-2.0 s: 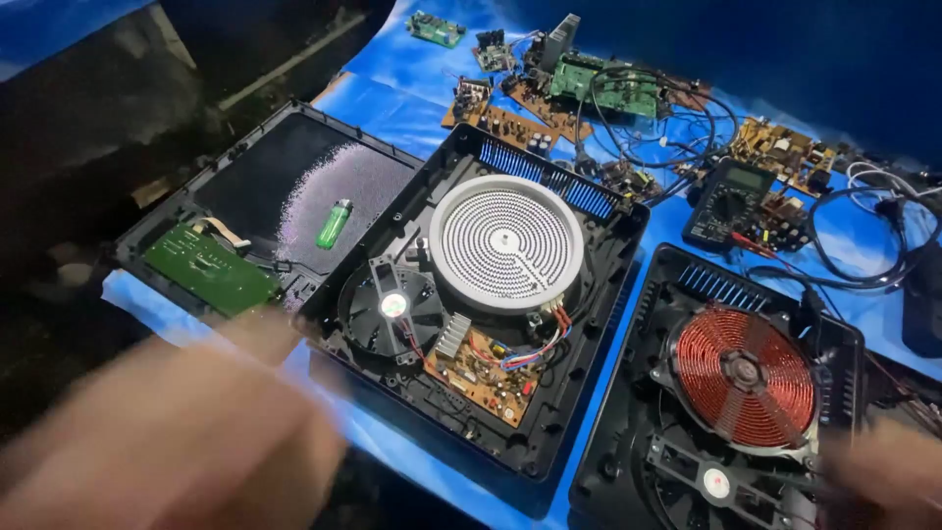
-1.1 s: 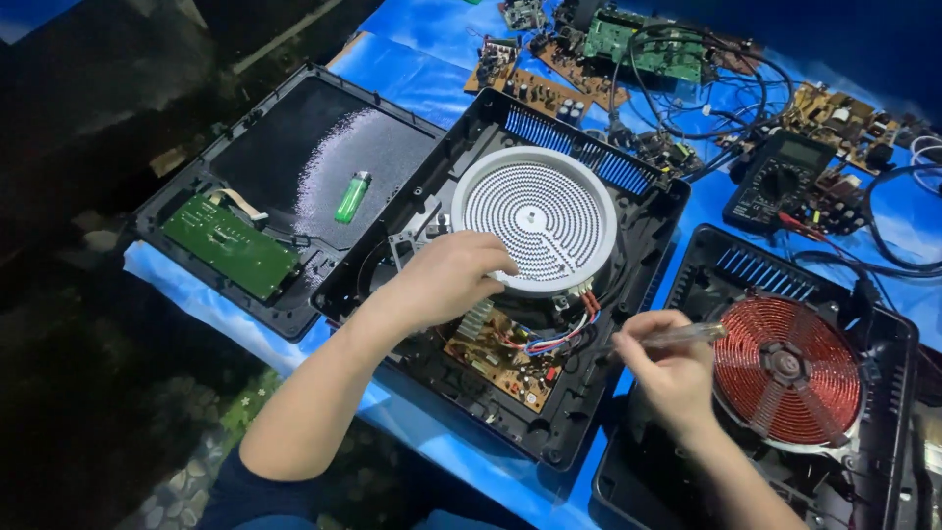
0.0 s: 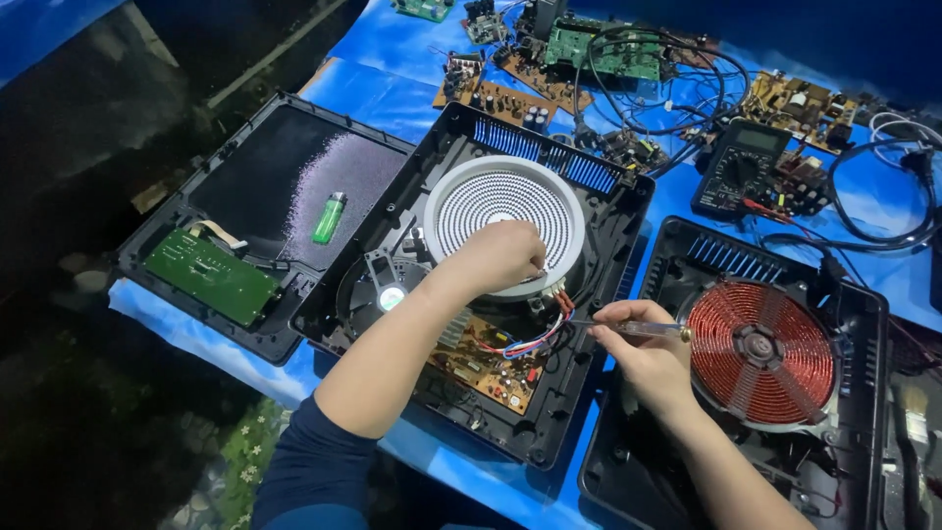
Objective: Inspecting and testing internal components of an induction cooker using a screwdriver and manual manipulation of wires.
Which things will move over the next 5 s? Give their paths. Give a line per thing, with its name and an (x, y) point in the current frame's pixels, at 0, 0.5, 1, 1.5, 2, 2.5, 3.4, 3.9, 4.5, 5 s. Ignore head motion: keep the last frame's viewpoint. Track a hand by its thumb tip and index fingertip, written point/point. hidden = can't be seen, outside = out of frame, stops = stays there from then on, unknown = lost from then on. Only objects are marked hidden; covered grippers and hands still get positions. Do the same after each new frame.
clear-handled tester screwdriver: (636, 327) (655, 319) (674, 320) (682, 321) (677, 321) (673, 322) (668, 322) (715, 312) (743, 306) (743, 304)
left hand: (533, 270)/(539, 270) (535, 265)/(535, 270) (562, 352)/(552, 350) (558, 348)/(552, 347) (561, 361)/(553, 355) (554, 359)/(547, 355) (556, 353)/(550, 351) (554, 357)/(548, 351) (545, 356)/(534, 358) (562, 353)/(552, 346)
right hand: (590, 327)/(608, 315) (608, 315)/(624, 306) (620, 316)/(633, 304) (630, 321)/(642, 309) (627, 322)/(639, 309) (623, 325)/(635, 314) (618, 328)/(627, 313) (657, 313)/(667, 294) (677, 308)/(695, 299) (678, 307)/(695, 298)

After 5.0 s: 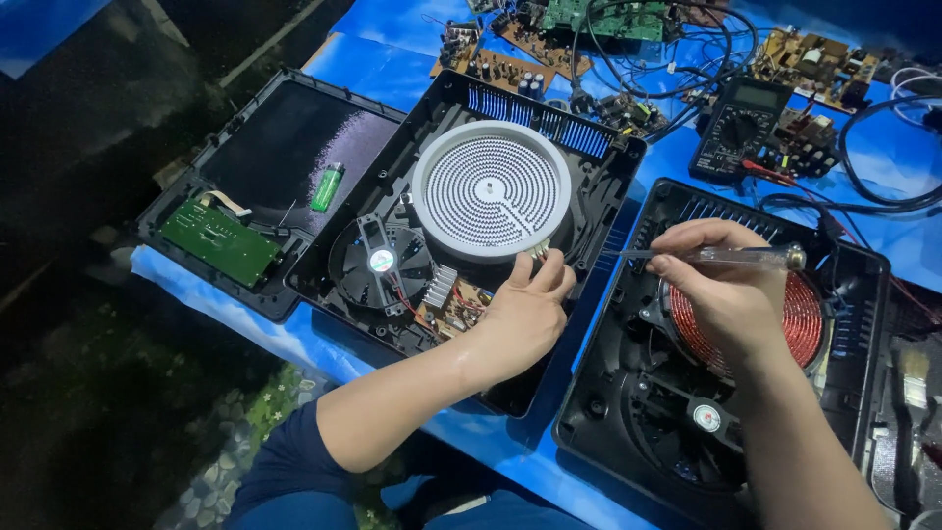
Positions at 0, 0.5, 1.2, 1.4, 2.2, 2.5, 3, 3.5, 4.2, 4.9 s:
clear-handled tester screwdriver: (711, 255) (679, 264) (668, 270) (668, 270) (673, 267) (672, 267) (670, 268) (664, 269) (659, 272) (656, 273)
left hand: (548, 315)/(540, 309) (534, 326)/(527, 321) (527, 322)/(526, 317) (530, 320)/(527, 317) (536, 318)/(531, 311) (540, 313)/(534, 304) (531, 320)/(533, 314) stops
right hand: (649, 260)/(665, 251) (625, 273)/(634, 258) (613, 281)/(625, 263) (616, 279)/(627, 262) (618, 280)/(629, 261) (619, 279)/(629, 260) (618, 278)/(628, 261) (614, 280)/(625, 263) (608, 282)/(620, 265) (607, 285)/(618, 269)

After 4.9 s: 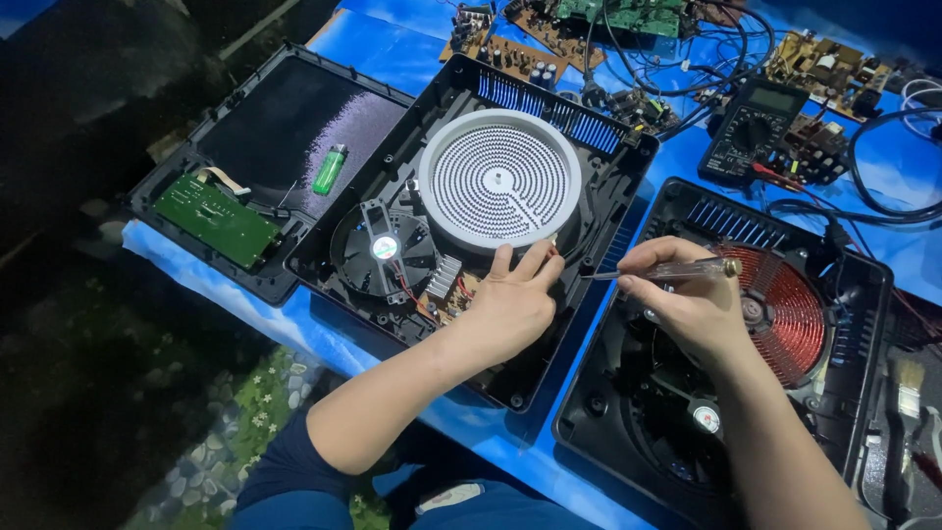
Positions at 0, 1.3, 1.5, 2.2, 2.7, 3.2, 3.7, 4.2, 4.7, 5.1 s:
clear-handled tester screwdriver: (667, 271) (580, 288) (578, 289) (568, 289) (567, 290) (569, 290) (567, 289) (568, 293) (564, 287) (561, 282)
left hand: (534, 309)/(531, 309) (487, 282)/(493, 269) (489, 284)/(494, 272) (503, 294)/(506, 283) (532, 308)/(532, 295) (535, 304)/(531, 296) (528, 300)/(524, 291) (495, 302)/(488, 293) (523, 309)/(521, 301) (516, 307)/(513, 299)
right hand: (616, 280)/(628, 265) (545, 300)/(550, 288) (544, 301)/(549, 287) (542, 308)/(542, 290) (544, 307)/(541, 288) stops

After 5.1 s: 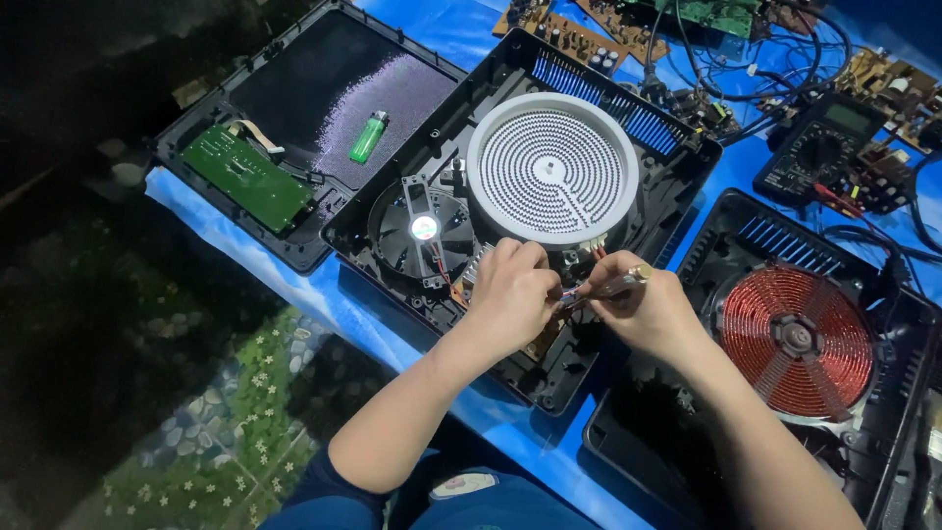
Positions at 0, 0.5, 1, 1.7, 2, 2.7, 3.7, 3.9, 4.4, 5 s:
left hand: (553, 304)/(552, 296) (549, 305)/(546, 297) (549, 306)/(546, 301) (549, 305)/(550, 299) (561, 304)/(559, 300) (561, 301)/(562, 295) (550, 297)/(553, 288) (554, 302)/(557, 293) (573, 303)/(570, 294) (577, 304)/(574, 294)

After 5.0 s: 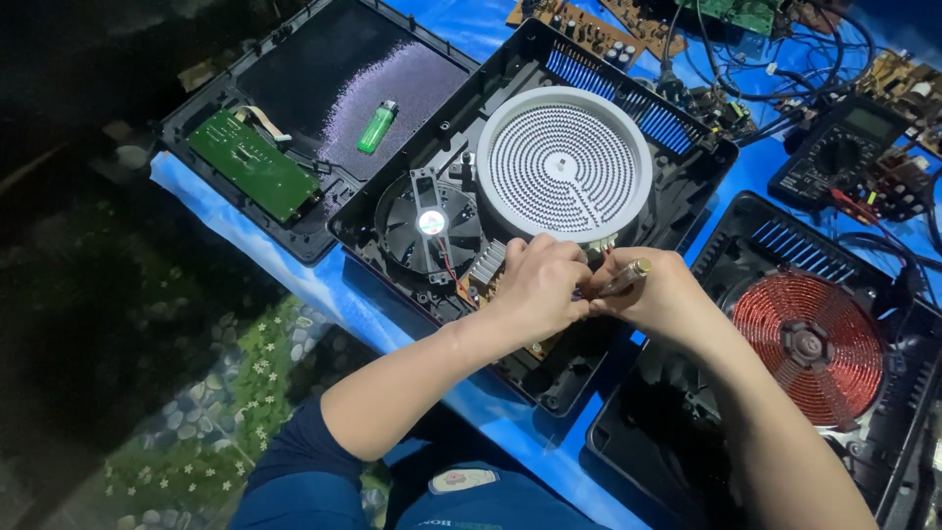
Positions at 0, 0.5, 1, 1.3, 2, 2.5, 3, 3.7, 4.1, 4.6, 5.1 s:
clear-handled tester screwdriver: (617, 283) (598, 290) (606, 277) (600, 292) (600, 295) (611, 286) (611, 284) (612, 298) (609, 286) (605, 272) (611, 284)
left hand: (586, 304)/(583, 294) (584, 308)/(583, 298) (602, 301)/(586, 295) (597, 304)/(596, 296) (601, 310)/(608, 291) (609, 307)/(616, 282) (609, 323)/(611, 315) (615, 321)/(627, 305) (648, 329)/(665, 308) (651, 340)/(652, 321) (635, 336)/(628, 329)
right hand: (584, 308)/(594, 289) (609, 310)/(593, 282) (593, 284)/(613, 279) (608, 297)/(606, 284) (610, 296)/(620, 286) (619, 288)/(627, 279) (618, 295)/(622, 284) (607, 295)/(609, 293) (601, 274)/(629, 287) (599, 277)/(623, 282) (616, 309)/(619, 303)

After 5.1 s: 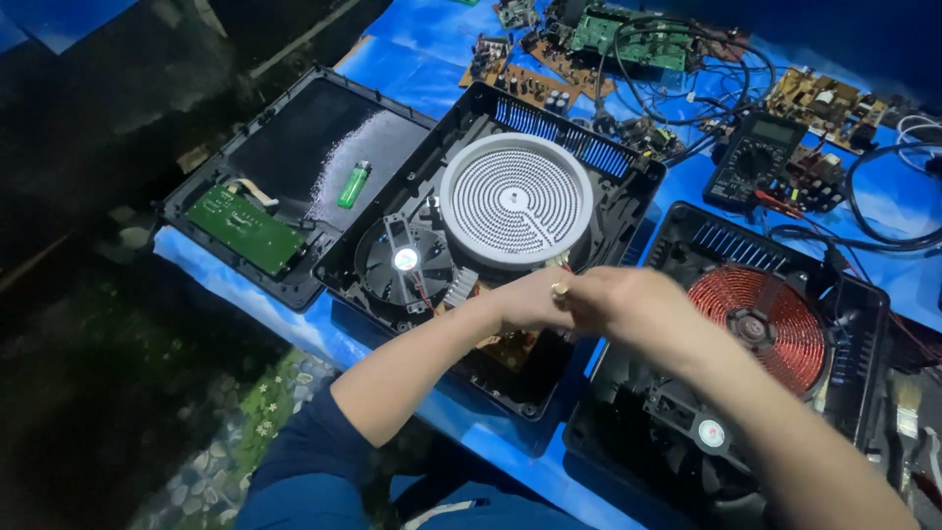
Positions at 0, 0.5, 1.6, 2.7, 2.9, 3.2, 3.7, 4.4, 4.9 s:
clear-handled tester screwdriver: (561, 291) (572, 286) (568, 310) (572, 299) (563, 298) (571, 292) (593, 315) (632, 291) (631, 296)
left hand: (592, 337)/(587, 332) (596, 324)/(595, 301) (593, 345)/(589, 325) (600, 334)/(601, 312) (594, 338)/(604, 314) (572, 309)/(576, 277) (472, 311)/(477, 296) (448, 299)/(472, 274) (449, 310)/(470, 277)
right hand: (568, 312)/(571, 307) (565, 286)/(570, 284) (554, 308)/(559, 302) (561, 298)/(566, 281) (561, 301)/(560, 289) (556, 291)/(578, 290) (615, 302)/(625, 292) (647, 290)/(655, 277) (646, 292)/(649, 281)

